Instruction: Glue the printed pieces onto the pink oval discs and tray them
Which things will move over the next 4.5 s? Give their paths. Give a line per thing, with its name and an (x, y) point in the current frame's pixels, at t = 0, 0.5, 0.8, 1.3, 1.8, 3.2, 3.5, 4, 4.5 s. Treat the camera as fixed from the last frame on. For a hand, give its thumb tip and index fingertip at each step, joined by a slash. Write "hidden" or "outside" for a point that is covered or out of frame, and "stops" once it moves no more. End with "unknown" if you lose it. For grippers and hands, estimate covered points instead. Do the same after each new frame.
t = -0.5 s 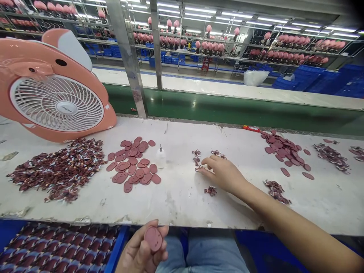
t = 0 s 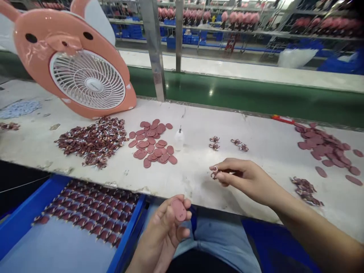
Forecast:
pink oval disc: (179, 210) (187, 228) (187, 232) (187, 231) (185, 231) (180, 225) (180, 225) (175, 215) hidden
maroon and white printed piece: (214, 174) (193, 222) (193, 227) (193, 232) (189, 232) (183, 228) (182, 228) (178, 218) hidden
maroon and white printed piece: hidden hidden (215, 105) (215, 105) (215, 105) (215, 105) (215, 105) (215, 105) (229, 103)
left hand: (177, 205)/(180, 199) (180, 220)/(189, 226) (181, 223)/(189, 235) (181, 223)/(191, 235) (179, 222)/(192, 225) (176, 217)/(184, 220) (177, 217)/(184, 219) (172, 208)/(179, 206) unknown
right hand: (215, 173)/(210, 173) (198, 229)/(184, 224) (196, 234)/(180, 229) (196, 239)/(186, 239) (193, 236)/(181, 238) (186, 232)/(181, 236) (186, 232)/(178, 232) (186, 225)/(177, 194) (223, 98)/(224, 96)

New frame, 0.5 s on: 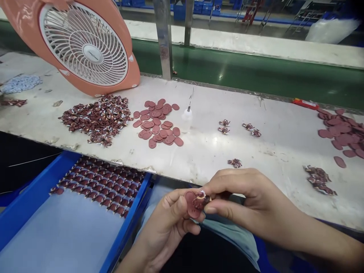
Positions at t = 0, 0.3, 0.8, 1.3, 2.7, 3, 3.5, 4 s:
pink oval disc: (193, 204) (193, 207) (193, 207) (190, 207) (185, 201) (185, 201) (181, 192) hidden
maroon and white printed piece: (201, 199) (201, 204) (199, 208) (195, 208) (189, 204) (188, 204) (183, 194) hidden
maroon and white printed piece: hidden (233, 75) (233, 75) (233, 75) (233, 75) (233, 75) (233, 75) (245, 81)
left hand: (187, 196)/(195, 202) (188, 199)/(195, 211) (187, 199)/(197, 211) (186, 199)/(197, 202) (182, 193)/(190, 197) (183, 193)/(189, 196) (178, 185)/(185, 184) unknown
right hand: (206, 206)/(192, 200) (204, 210)/(188, 204) (204, 215)/(193, 214) (200, 211)/(188, 213) (192, 208)/(187, 211) (193, 207)/(184, 207) (195, 201)/(185, 171) (238, 75)/(240, 72)

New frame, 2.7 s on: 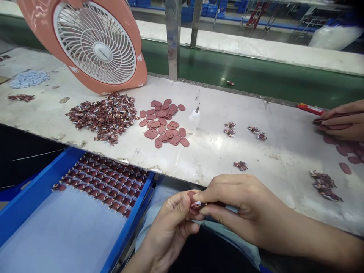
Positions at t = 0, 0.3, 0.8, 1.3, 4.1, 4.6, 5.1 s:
pink oval disc: (193, 202) (193, 202) (189, 192) hidden (56, 200) (59, 197) (64, 191)
maroon and white printed piece: (198, 205) (198, 204) (193, 194) hidden (55, 196) (58, 194) (60, 189)
maroon and white printed piece: (230, 83) (230, 83) (230, 83) (252, 82) hidden hidden (242, 151)
left hand: (191, 194)/(198, 198) (192, 194)/(198, 197) (188, 185)/(193, 185) unknown
right hand: (203, 209)/(198, 211) (204, 208)/(195, 207) (210, 202)/(198, 171) (245, 77)/(247, 75) unknown

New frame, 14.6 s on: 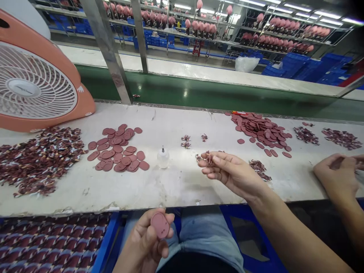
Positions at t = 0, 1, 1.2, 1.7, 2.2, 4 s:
pink oval disc: hidden (155, 247) (154, 247) (155, 240) (157, 235) (152, 267)
maroon and white printed piece: (209, 158) (161, 237) (162, 239) (160, 238) (161, 237) outside
right hand: (211, 156)/(201, 157) (166, 246)/(158, 246) (165, 249)/(156, 249) (166, 246)/(156, 247) (166, 241)/(156, 243) unknown

